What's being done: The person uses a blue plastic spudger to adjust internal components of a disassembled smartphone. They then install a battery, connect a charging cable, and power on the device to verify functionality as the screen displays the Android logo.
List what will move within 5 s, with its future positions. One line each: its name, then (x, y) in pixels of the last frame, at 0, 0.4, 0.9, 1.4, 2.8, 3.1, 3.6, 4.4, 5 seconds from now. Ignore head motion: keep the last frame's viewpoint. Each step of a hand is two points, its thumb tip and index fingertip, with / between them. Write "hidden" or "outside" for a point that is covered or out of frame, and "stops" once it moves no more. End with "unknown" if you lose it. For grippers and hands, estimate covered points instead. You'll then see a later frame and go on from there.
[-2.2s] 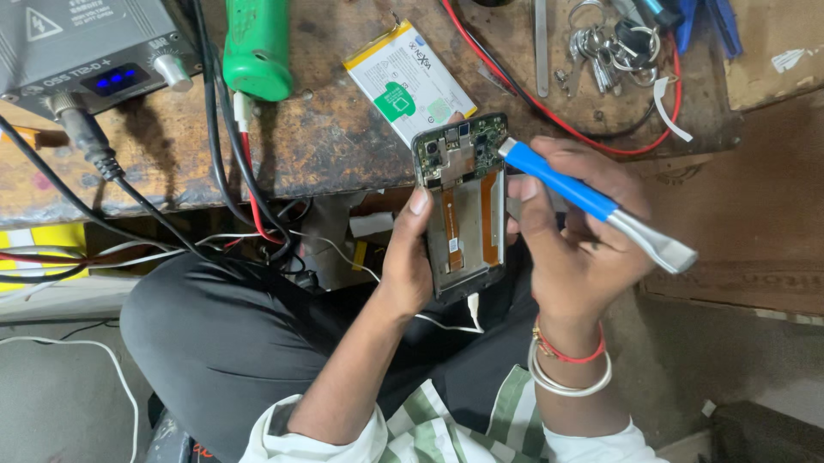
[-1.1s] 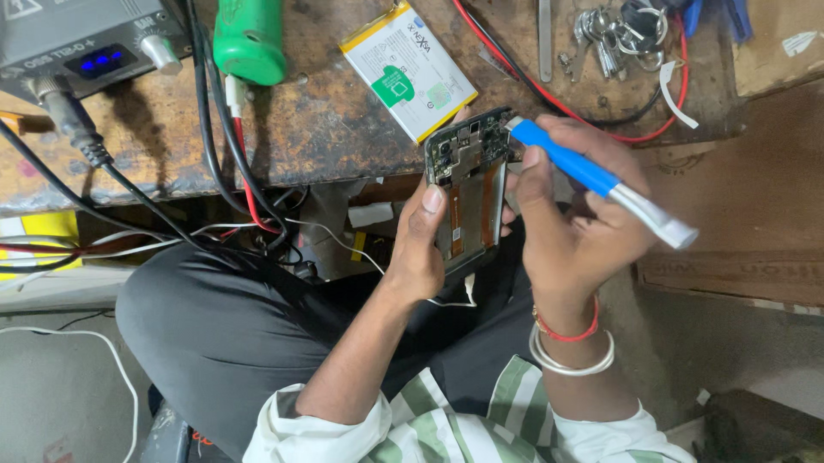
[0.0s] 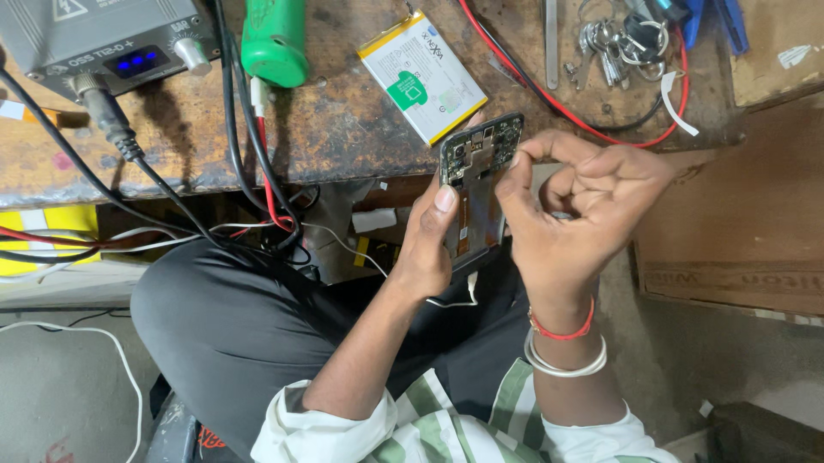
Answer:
disassembled smartphone: (476, 194) (470, 210) (460, 212) (465, 196) (462, 195) (462, 190) (464, 195) (471, 195) (446, 227)
blue-handled spudger brush tool: (625, 259) (631, 277) (629, 285) (601, 248) (548, 220) (536, 217) (532, 221) (549, 209) (649, 219)
white charging cable: (472, 286) (468, 315) (458, 325) (475, 292) (475, 286) (475, 285) (476, 282) (476, 284) (414, 349)
left hand: (444, 193)/(475, 132) (414, 176)/(507, 173) (395, 169)/(497, 170) (418, 178)/(486, 149) (421, 192)/(459, 160) (424, 184)/(470, 164) (429, 189)/(465, 147) (437, 191)/(468, 143) (407, 178)/(476, 183)
right hand: (512, 161)/(593, 164) (680, 220)/(730, 238) (644, 263)/(622, 266) (590, 232)/(607, 214) (513, 197)/(532, 182) (515, 196)/(537, 180) (508, 189)/(531, 173) (516, 184)/(538, 169) (566, 210)/(592, 186)

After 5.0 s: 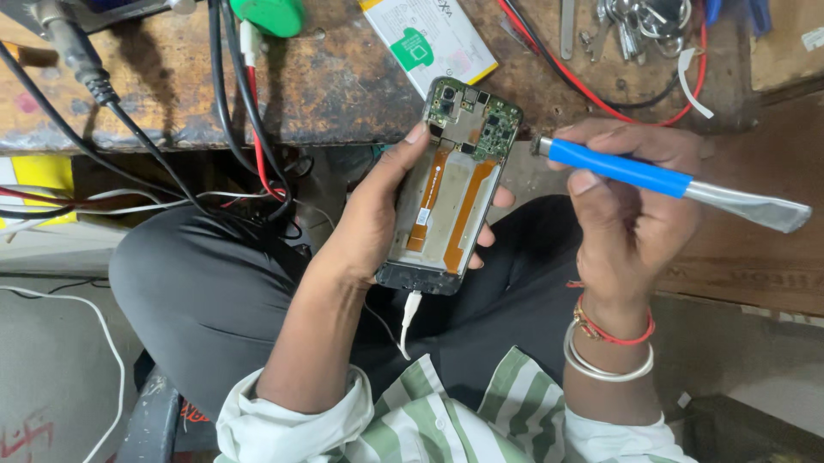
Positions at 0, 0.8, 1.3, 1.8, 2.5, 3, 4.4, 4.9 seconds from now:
disassembled smartphone: (451, 186) (445, 184) (439, 180) (437, 179) (432, 183) (436, 191) (429, 180) (436, 181)
blue-handled spudger brush tool: (669, 183) (626, 88) (618, 85) (578, 128) (574, 119) (574, 101) (545, 98) (752, 179)
white charging cable: (409, 313) (408, 318) (405, 314) (399, 312) (398, 315) (400, 318) (403, 308) (396, 327)
left hand: (413, 127)/(484, 142) (406, 124)/(484, 148) (397, 117)/(478, 148) (395, 113)/(478, 141) (399, 113)/(481, 137) (399, 119)/(481, 143) (393, 114)/(472, 140) (365, 117)/(479, 125)
right hand: (581, 172)/(611, 146) (508, 108)/(536, 109) (505, 117)/(523, 111) (486, 132)/(505, 122) (482, 121)/(504, 109) (475, 111)/(496, 106) (452, 126)/(474, 113) (713, 168)/(696, 155)

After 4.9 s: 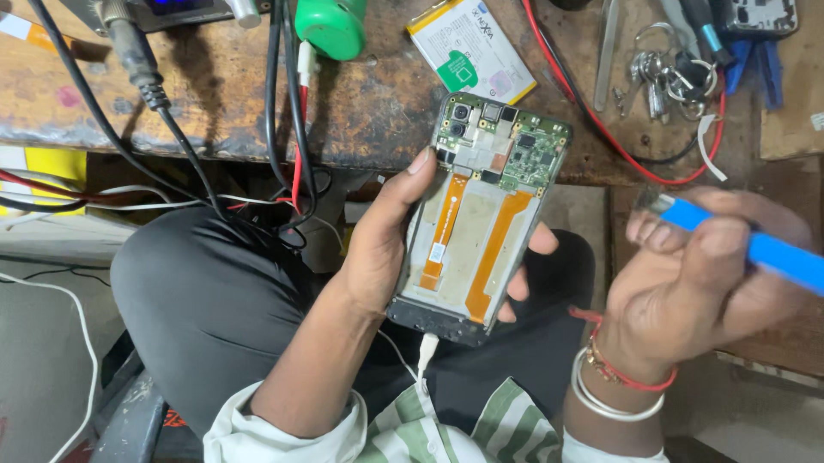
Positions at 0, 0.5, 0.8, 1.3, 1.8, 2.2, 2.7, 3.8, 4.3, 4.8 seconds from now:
disassembled smartphone: (476, 219) (489, 228) (486, 227) (492, 210) (481, 223) (477, 228) (474, 224) (476, 219) (473, 221) (471, 224)
blue-handled spudger brush tool: (766, 251) (641, 319) (652, 328) (668, 296) (637, 225) (639, 191) (633, 166) (581, 232) (597, 214) (609, 197)
white charging cable: (426, 355) (428, 361) (429, 371) (448, 341) (430, 344) stops
left hand: (418, 154)/(520, 172) (421, 167)/(525, 204) (420, 157)/(529, 192) (433, 170)/(520, 180) (453, 166)/(519, 201) (453, 168)/(518, 199) (449, 168)/(513, 197) (454, 159)/(512, 205) stops
right hand: (733, 237)/(713, 222) (632, 320)/(640, 290) (635, 310)/(650, 275) (601, 243)/(634, 228) (555, 197)/(592, 177) (541, 182)/(582, 158) (536, 183)/(560, 164) (509, 212)/(537, 192) (513, 207)/(541, 180) (525, 187)/(544, 169)

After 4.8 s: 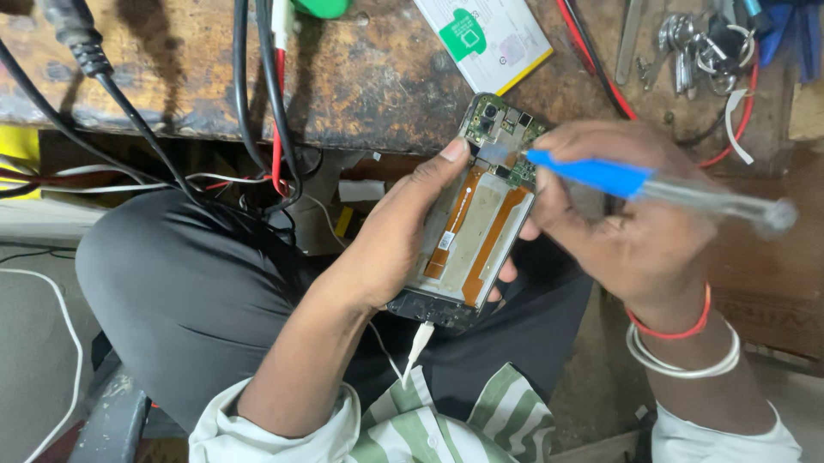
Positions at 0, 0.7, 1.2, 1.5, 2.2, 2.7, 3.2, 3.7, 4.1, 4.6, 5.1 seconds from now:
disassembled smartphone: (472, 210) (474, 206) (480, 199) (483, 198) stops
blue-handled spudger brush tool: (641, 184) (631, 204) (626, 194) (634, 208) (643, 201) (663, 216) (652, 215) (630, 211) (695, 105) (685, 117) (686, 124)
right hand: (538, 168)/(565, 148) (548, 166)/(586, 137) (518, 187)/(552, 159) (522, 181)/(563, 160) (542, 184)/(583, 165) (560, 178)/(595, 158) (553, 200)/(587, 179) (533, 194)/(567, 171) (562, 145)/(594, 111) (560, 149)/(590, 120) (555, 147)/(588, 122)

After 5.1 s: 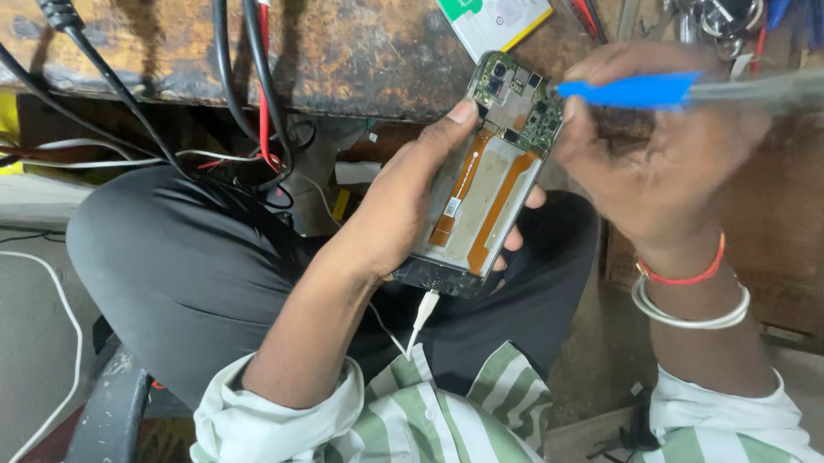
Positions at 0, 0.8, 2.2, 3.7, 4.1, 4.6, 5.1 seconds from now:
disassembled smartphone: (484, 175) (479, 174) (477, 179) (472, 176) (475, 176) (468, 169) (494, 198)
blue-handled spudger brush tool: (689, 90) (623, 155) (675, 102) (649, 161) (660, 153) (796, 153) (784, 5)
white charging cable: (424, 311) (420, 309) (420, 312) (410, 309) (414, 310) (417, 303) (407, 336)
left hand: (451, 111)/(522, 151) (451, 99)/(522, 157) (453, 109)/(521, 149) (455, 94)/(523, 150) (449, 99)/(522, 145) (435, 94)/(509, 127) (428, 104)/(558, 170)
right hand: (554, 118)/(588, 91) (548, 131)/(578, 109) (561, 96)/(597, 67) (537, 158)/(574, 130) (553, 142)/(595, 114) (664, 145)/(714, 119) (787, 58)/outside

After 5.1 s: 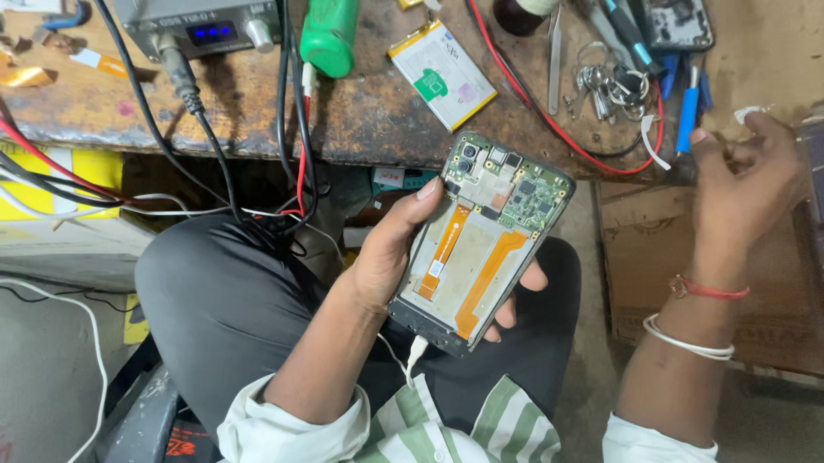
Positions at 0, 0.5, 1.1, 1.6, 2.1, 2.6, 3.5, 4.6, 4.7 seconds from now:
disassembled smartphone: (478, 244) (492, 246) (506, 259) (513, 245) (473, 233) (373, 206) (359, 210) (469, 254) (467, 254)
white phone battery with green sticker: (442, 75) (442, 75) (442, 75) (442, 75) (442, 75) (441, 71) (393, 226) (473, 284) (472, 284)
white charging cable: (415, 354) (438, 348) (456, 349) (463, 342) (469, 335) (448, 333) (380, 337) (465, 355) (463, 354)
left hand: (426, 180)/(524, 223) (448, 202)/(520, 206) (494, 240)/(503, 241) (523, 259)/(524, 230) (459, 204)/(471, 204) (267, 164)/(322, 66) (253, 201)/(302, 95) (458, 286)/(468, 166) (456, 287)/(467, 165)
right hand: (708, 142)/(747, 122) (577, 231)/(564, 205) (600, 218)/(589, 192) (615, 156)/(557, 164) (722, 204)/(640, 147) (441, 115)/(480, 55) (378, 287)/(409, 236) (503, 237)/(512, 185) (503, 238)/(513, 187)

